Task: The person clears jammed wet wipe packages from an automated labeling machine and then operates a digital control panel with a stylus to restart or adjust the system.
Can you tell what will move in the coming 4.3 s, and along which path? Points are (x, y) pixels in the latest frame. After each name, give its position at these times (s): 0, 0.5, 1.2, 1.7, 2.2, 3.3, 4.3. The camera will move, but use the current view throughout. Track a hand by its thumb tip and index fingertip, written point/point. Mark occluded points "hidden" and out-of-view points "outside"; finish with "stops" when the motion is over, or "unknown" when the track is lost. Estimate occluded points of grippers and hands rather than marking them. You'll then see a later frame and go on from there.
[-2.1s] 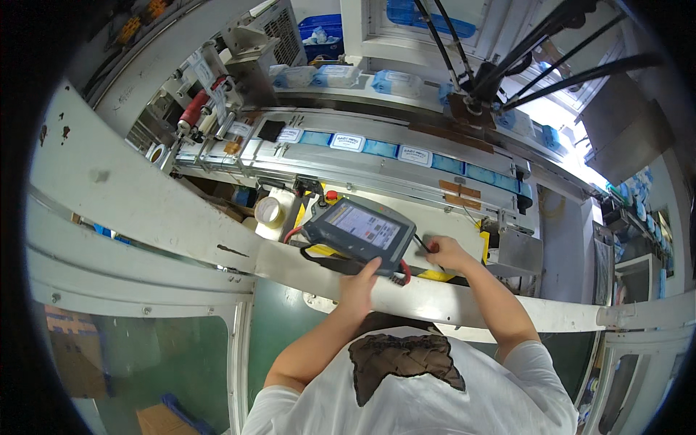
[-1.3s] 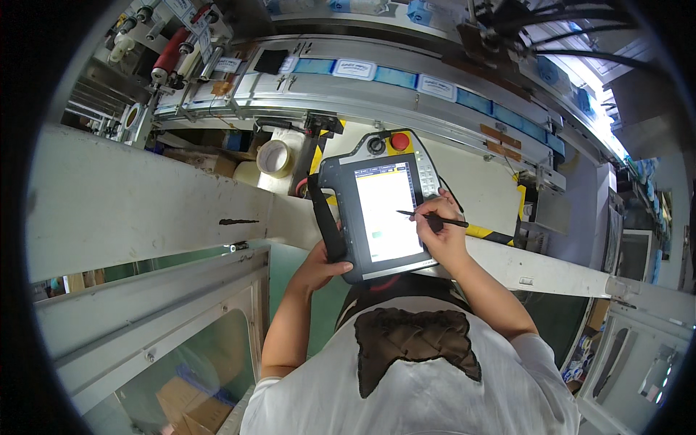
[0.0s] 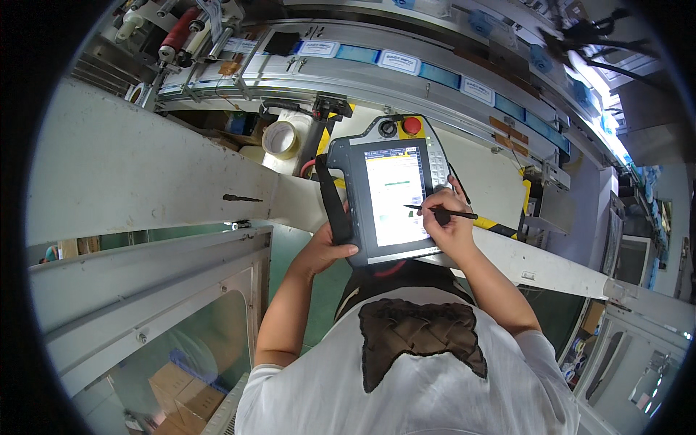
gray touchscreen control pendant: (388, 194) (388, 193) (389, 193) (388, 193) (396, 178) (411, 175) (411, 175)
black stylus: (442, 211) (438, 207) (439, 212) (450, 208) (481, 166) stops
right hand: (426, 210)/(428, 210) (425, 204)/(426, 201) (423, 212)/(426, 211) (434, 207)/(437, 206) (520, 187)/(504, 185) (510, 218)/(512, 219) (512, 233)/(516, 233)

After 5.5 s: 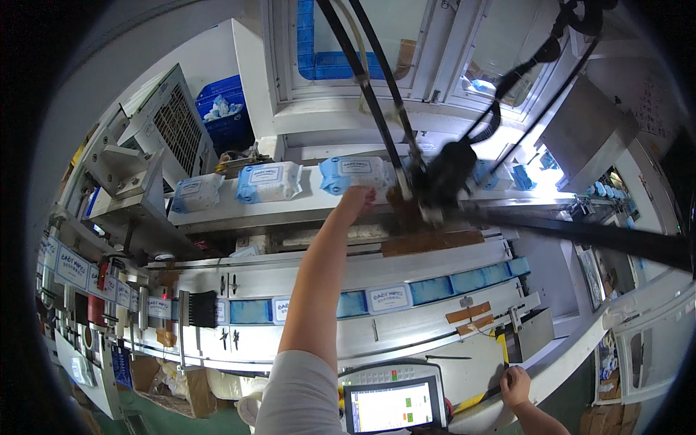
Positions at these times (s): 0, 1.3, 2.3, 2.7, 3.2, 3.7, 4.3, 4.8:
blue and white wet wipe pack: (357, 174) outside outside outside outside (347, 170) (307, 176) (213, 193)
left hand: (371, 185)/(375, 189) outside/(381, 434) outside outside (340, 420)/(336, 378) (344, 159)/(350, 165) (332, 173)/(323, 173) (335, 186)/(329, 183)
right hand: (506, 377)/(507, 376) outside outside outside outside/(448, 434) (476, 404)/(475, 393) (475, 407)/(472, 396) (473, 404)/(471, 397)

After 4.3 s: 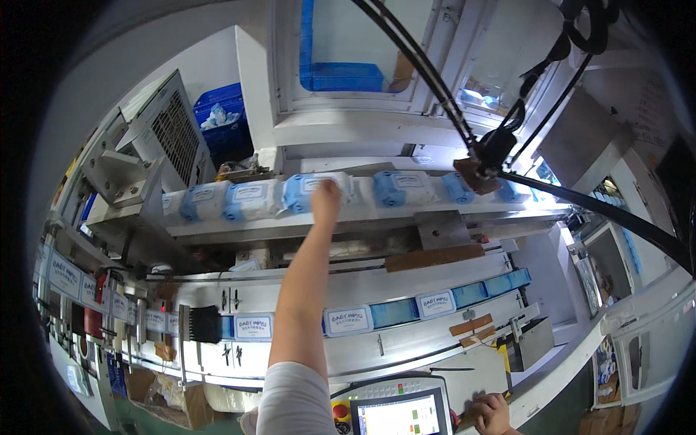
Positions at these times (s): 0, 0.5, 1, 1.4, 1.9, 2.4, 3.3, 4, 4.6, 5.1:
blue and white wet wipe pack: (318, 191) (221, 206) (221, 206) (221, 206) hidden hidden hidden hidden hidden hidden
blue and white wet wipe pack: hidden hidden (401, 186) (377, 191) (332, 240) outside hidden outside (332, 193) (299, 192)
left hand: (336, 187)/(326, 186) (338, 200)/(332, 196) (330, 210)/(332, 210) (353, 198)/(348, 204) (290, 250)/(301, 238) outside unknown
right hand: (479, 416)/(476, 405) (477, 413)/(475, 407) (475, 411)/(474, 404) (481, 416)/(478, 409) (474, 407)/(473, 400) outside outside outside (480, 413)/(478, 405) (477, 417)/(475, 409)

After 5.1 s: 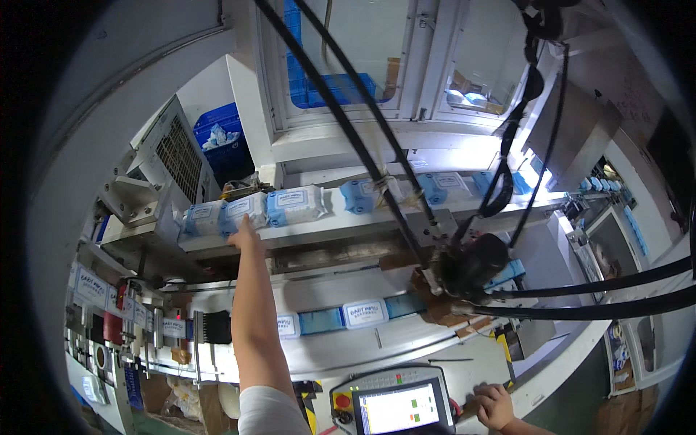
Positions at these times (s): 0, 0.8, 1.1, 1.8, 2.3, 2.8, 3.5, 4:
gray touchscreen control pendant: (396, 406) (388, 398) (384, 406) (394, 424) stops
black stylus: (450, 360) (443, 360) (455, 381) (450, 423) (449, 428) (448, 430) (452, 430) (461, 420)
left hand: (244, 216)/(239, 227) (420, 430)/(420, 423) (418, 429)/(400, 421) outside outside outside outside outside
right hand: (479, 406)/(477, 398) (451, 363)/(445, 355) (458, 383)/(458, 375) (433, 421)/(435, 420) (433, 424)/(435, 424) (432, 427)/(434, 425) (435, 428)/(439, 428) (442, 417)/(448, 415)

